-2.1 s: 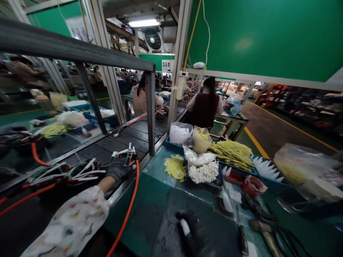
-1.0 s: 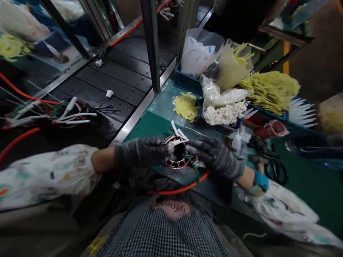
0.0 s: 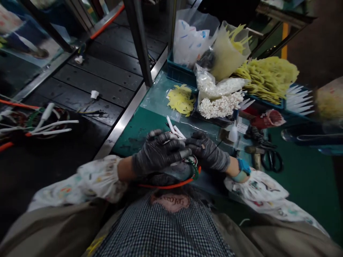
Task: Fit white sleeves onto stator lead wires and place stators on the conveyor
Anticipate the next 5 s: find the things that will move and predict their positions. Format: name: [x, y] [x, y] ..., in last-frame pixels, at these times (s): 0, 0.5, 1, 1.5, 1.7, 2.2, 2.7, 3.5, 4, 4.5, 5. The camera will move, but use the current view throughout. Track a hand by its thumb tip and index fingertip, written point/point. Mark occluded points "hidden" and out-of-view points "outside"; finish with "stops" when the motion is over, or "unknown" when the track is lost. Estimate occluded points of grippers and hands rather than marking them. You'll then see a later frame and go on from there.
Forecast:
stator with orange cable and white-sleeved leads: [177, 151] [172, 147] [172, 149] [171, 149] [171, 149] [171, 149] [169, 149] [173, 157] [173, 159] [181, 162] [181, 160]
curved green circuit board: [193, 168] [204, 161] [216, 152] [200, 144] [198, 145] [200, 146] [201, 150] hidden hidden hidden hidden
yellow insulating paper piece: hidden hidden hidden hidden [178, 101] [178, 126] [177, 161] hidden hidden hidden hidden
left hand: [176, 158]/[185, 155] [201, 155]/[203, 145] [190, 153]/[195, 151] [170, 106]/[172, 106] [174, 111]/[176, 109] [165, 107]/[165, 106] [171, 170]/[175, 160] [166, 166]/[177, 134] [168, 174]/[170, 142] [175, 174]/[190, 151] [185, 175]/[181, 147]
right hand: [187, 152]/[180, 150] [202, 176]/[196, 173] [209, 148]/[209, 151] [201, 147]/[187, 139] [202, 148]/[190, 143] [203, 148]/[191, 142] [202, 154]/[192, 146] [165, 168]/[161, 160] [177, 175]/[169, 173] [181, 170]/[189, 144] [187, 171]/[183, 156]

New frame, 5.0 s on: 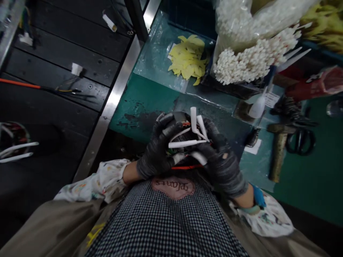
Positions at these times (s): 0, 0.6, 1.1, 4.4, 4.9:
stator with orange cable and white-sleeved leads: [184, 140] [198, 140] [183, 120] [181, 119] [181, 117]
left hand: [188, 156]/[185, 125] [195, 151]/[211, 127] [179, 129]/[185, 115] [181, 139]/[183, 136] [184, 139]/[187, 132]
right hand: [192, 151]/[188, 136] [198, 148]/[198, 137] unknown

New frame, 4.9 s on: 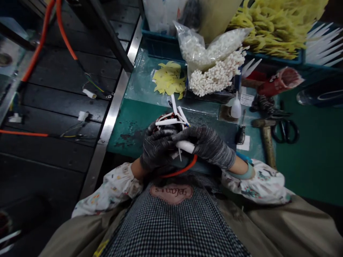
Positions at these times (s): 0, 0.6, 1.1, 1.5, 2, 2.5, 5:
curved green circuit board: hidden hidden hidden [182, 143] [159, 137] [174, 143] hidden
left hand: [177, 148]/[179, 142] [177, 147]/[177, 145] [177, 148]/[177, 143] [178, 147]/[178, 143] [160, 147]/[171, 144] [157, 147]/[163, 144] [165, 148]/[169, 142]
right hand: [177, 143]/[172, 143] [183, 145]/[177, 147] [182, 148]/[174, 150] [179, 163]/[172, 164] [181, 125]/[179, 117] [174, 113]/[173, 100] unknown

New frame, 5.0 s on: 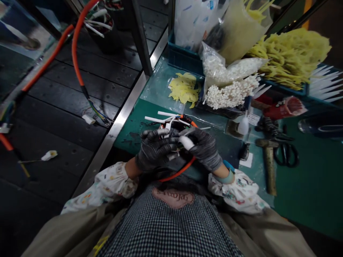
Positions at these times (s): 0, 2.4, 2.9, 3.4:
stator with orange cable and white-sleeved leads: [176, 136] [178, 147] [176, 151] [194, 146]
curved green circuit board: hidden [186, 155] [191, 154] [198, 153]
small white glue bottle: [243, 126] [191, 169] [193, 169] [212, 164]
left hand: [171, 152]/[175, 146] [173, 146]/[172, 121] [171, 160]/[179, 139] [198, 144]/[204, 131]

